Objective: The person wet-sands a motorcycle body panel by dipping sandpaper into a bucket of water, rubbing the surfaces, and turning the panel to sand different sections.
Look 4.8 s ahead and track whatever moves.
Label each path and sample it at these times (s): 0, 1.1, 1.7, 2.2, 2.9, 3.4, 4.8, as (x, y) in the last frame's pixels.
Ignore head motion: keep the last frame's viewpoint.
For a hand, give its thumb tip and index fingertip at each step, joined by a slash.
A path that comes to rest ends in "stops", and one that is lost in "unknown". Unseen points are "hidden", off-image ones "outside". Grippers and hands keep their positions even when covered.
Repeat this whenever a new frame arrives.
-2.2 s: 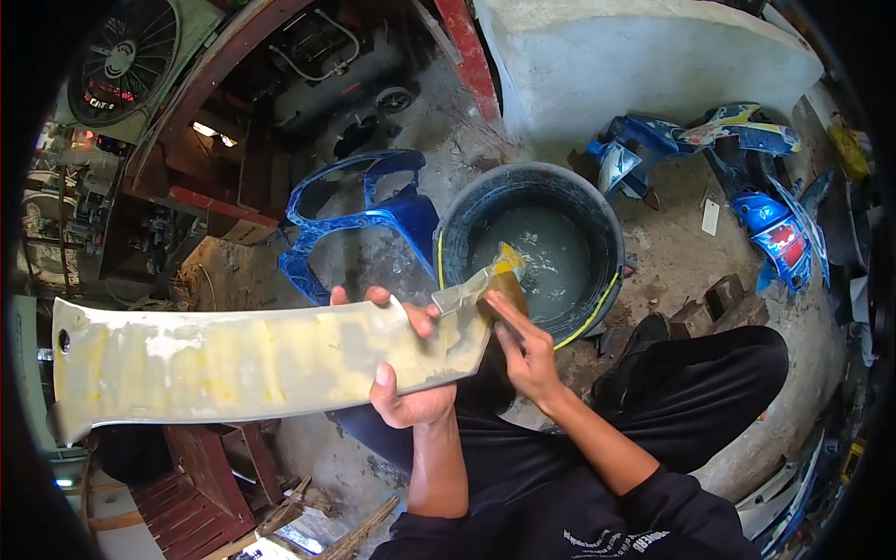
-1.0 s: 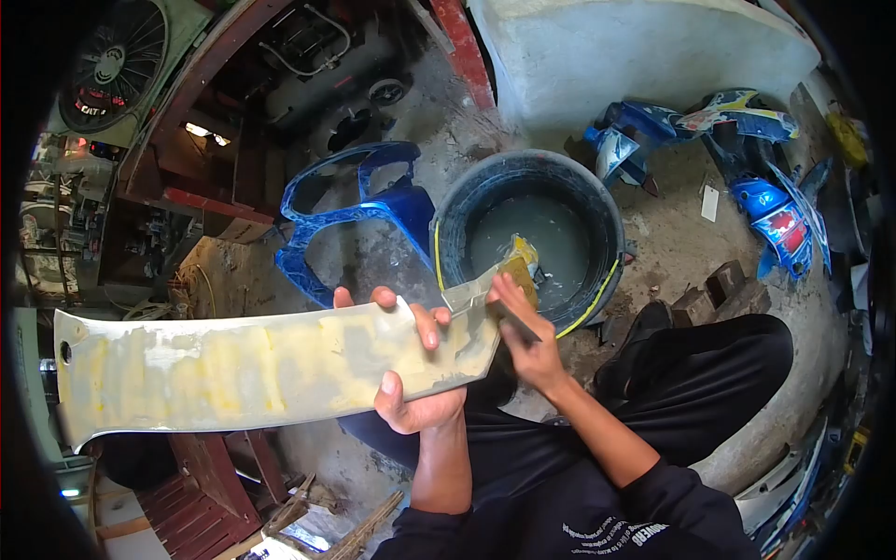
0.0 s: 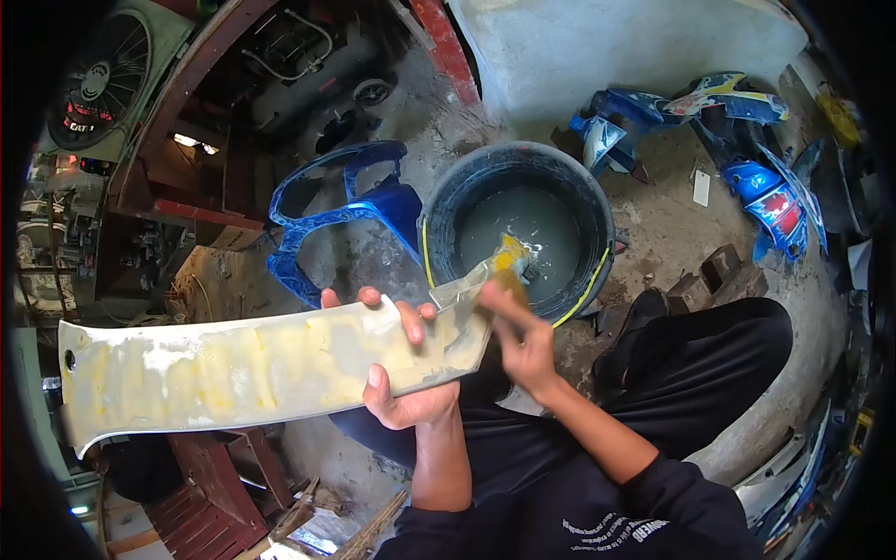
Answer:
long sanded yellow-grey motorcycle panel: (287, 368) (289, 373) (292, 372) (293, 370) (296, 375) (295, 372) (322, 385)
folded brown sandpaper: (507, 291) (491, 305) (499, 294) (477, 332) (517, 283) (485, 322) (509, 306)
left hand: (373, 375)/(325, 293) (359, 385)/(319, 301) (359, 383)/(323, 301) (350, 387)/(323, 301) (356, 387)/(323, 305) (348, 386)/(320, 306) (355, 385)/(329, 320)
right hand: (490, 316)/(480, 292) (480, 349)/(466, 318) (486, 326)/(476, 293) (473, 376)/(449, 352) (495, 312)/(487, 280) (481, 359)/(464, 334) (500, 347)/(489, 318)

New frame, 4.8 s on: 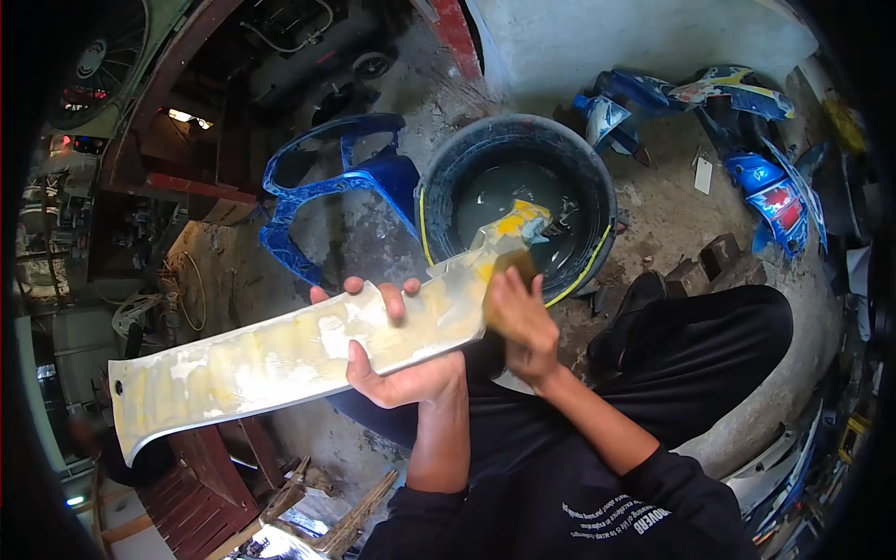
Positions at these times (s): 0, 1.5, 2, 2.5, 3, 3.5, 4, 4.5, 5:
folded brown sandpaper: (510, 277) (517, 287) (525, 278) (531, 269) (533, 265) (531, 265) (528, 263) (518, 274) (504, 288)
right hand: (499, 320)/(488, 289) (499, 334)/(494, 304) (499, 319)/(498, 290) (508, 304)/(505, 279) (515, 300)/(508, 272) (513, 301)/(503, 270) (515, 301)/(503, 272) (504, 315)/(492, 290) (498, 328)/(484, 304)

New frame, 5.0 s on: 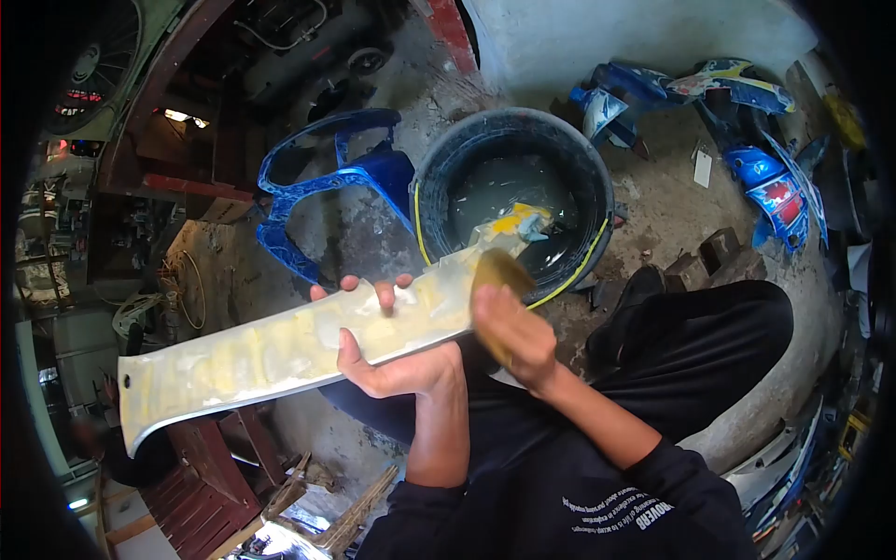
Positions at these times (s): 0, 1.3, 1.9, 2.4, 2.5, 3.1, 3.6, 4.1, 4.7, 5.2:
long sanded yellow-grey motorcycle panel: (308, 346) (296, 351) (298, 350) (297, 351) (304, 349) (301, 351) (287, 354) (278, 359) (289, 360) (287, 351)
folded brown sandpaper: (498, 284) (502, 287) (498, 283) (491, 298) (505, 264) (508, 265) (500, 287) (505, 283) (514, 252) (497, 287)
left hand: (338, 342)/(321, 286) (334, 349)/(314, 293) (333, 343)/(315, 288) (333, 346)/(316, 292) (336, 339)/(320, 287) (336, 346)/(318, 286) (333, 350)/(313, 287) (326, 358)/(304, 288) (327, 351)/(309, 292) (327, 346)/(309, 288)
right hand: (493, 325)/(478, 301) (490, 330)/(477, 303) (484, 326)/(471, 302) (479, 343)/(464, 318) (488, 307)/(482, 279) (498, 307)/(484, 281) (490, 332)/(479, 306) (499, 326)/(477, 303) (509, 288)/(489, 258) (486, 329)/(469, 302)

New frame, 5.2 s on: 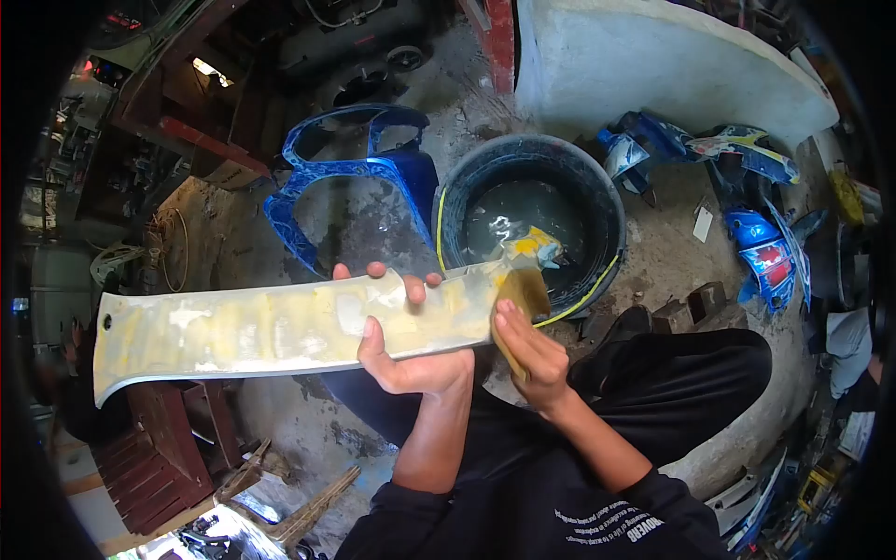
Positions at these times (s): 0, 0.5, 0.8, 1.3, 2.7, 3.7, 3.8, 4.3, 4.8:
folded brown sandpaper: (522, 300) (529, 293) (530, 287) (541, 269) (539, 278) (537, 280) (523, 301) (529, 289) (541, 279)
left hand: (361, 328)/(344, 266) (355, 334)/(339, 270) (354, 332)/(334, 268) (363, 333)/(338, 265) (393, 336)/(362, 252) (388, 338)/(360, 250) (378, 333)/(354, 250) (386, 333)/(358, 249) (392, 330)/(368, 249)
right hand: (503, 339)/(497, 309) (513, 334)/(504, 304) (519, 324)/(509, 289) (536, 309)/(519, 268) (532, 321)/(512, 278) (547, 328)/(517, 283) (538, 348)/(500, 310) (534, 338)/(506, 296) (545, 324)/(520, 276)

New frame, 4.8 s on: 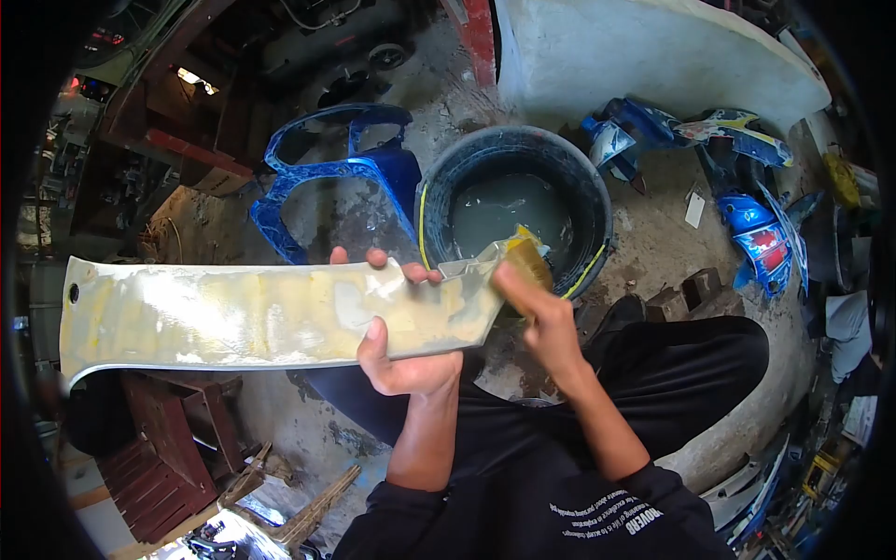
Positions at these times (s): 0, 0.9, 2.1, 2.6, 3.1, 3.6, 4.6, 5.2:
folded brown sandpaper: (522, 272) (522, 274) (507, 264) (514, 261) (518, 261) (502, 309) (506, 287) (504, 285)
left hand: (363, 331)/(339, 251) (358, 333)/(334, 252) (358, 337)/(335, 251) (370, 352)/(341, 247) (384, 343)/(348, 246) (364, 343)/(339, 245) (359, 336)/(334, 250) (349, 344)/(327, 253)
right hand: (529, 317)/(499, 270) (525, 315)/(500, 270) (517, 307)/(482, 262) (526, 308)/(487, 262) (520, 306)/(490, 254) (516, 358)/(475, 315) (519, 331)/(482, 291) (517, 331)/(483, 291)

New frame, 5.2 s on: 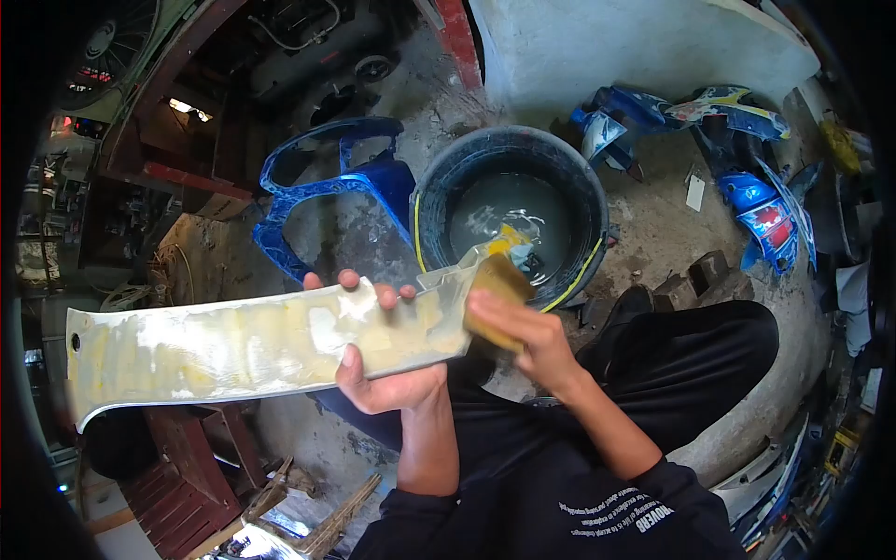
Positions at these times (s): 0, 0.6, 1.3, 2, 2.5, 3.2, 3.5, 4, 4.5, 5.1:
folded brown sandpaper: (497, 290) (487, 315) (521, 274) (487, 312) (507, 290) (490, 309) (491, 305) (497, 295) (485, 332) (496, 309)
left hand: (342, 361)/(316, 276) (329, 366)/(311, 272) (340, 373)/(314, 278) (328, 366)/(305, 275) (337, 365)/(314, 276) (323, 371)/(300, 281) (326, 371)/(301, 281) (343, 359)/(317, 275) (335, 363)/(312, 278) (333, 364)/(309, 278)
right hand: (515, 334)/(475, 297) (491, 350)/(463, 324) (522, 309)/(494, 264) (494, 355)/(459, 324) (510, 334)/(480, 295) (497, 353)/(461, 325) (502, 349)/(464, 319) (498, 340)/(470, 302) (493, 378)/(453, 347) (509, 349)/(472, 317)

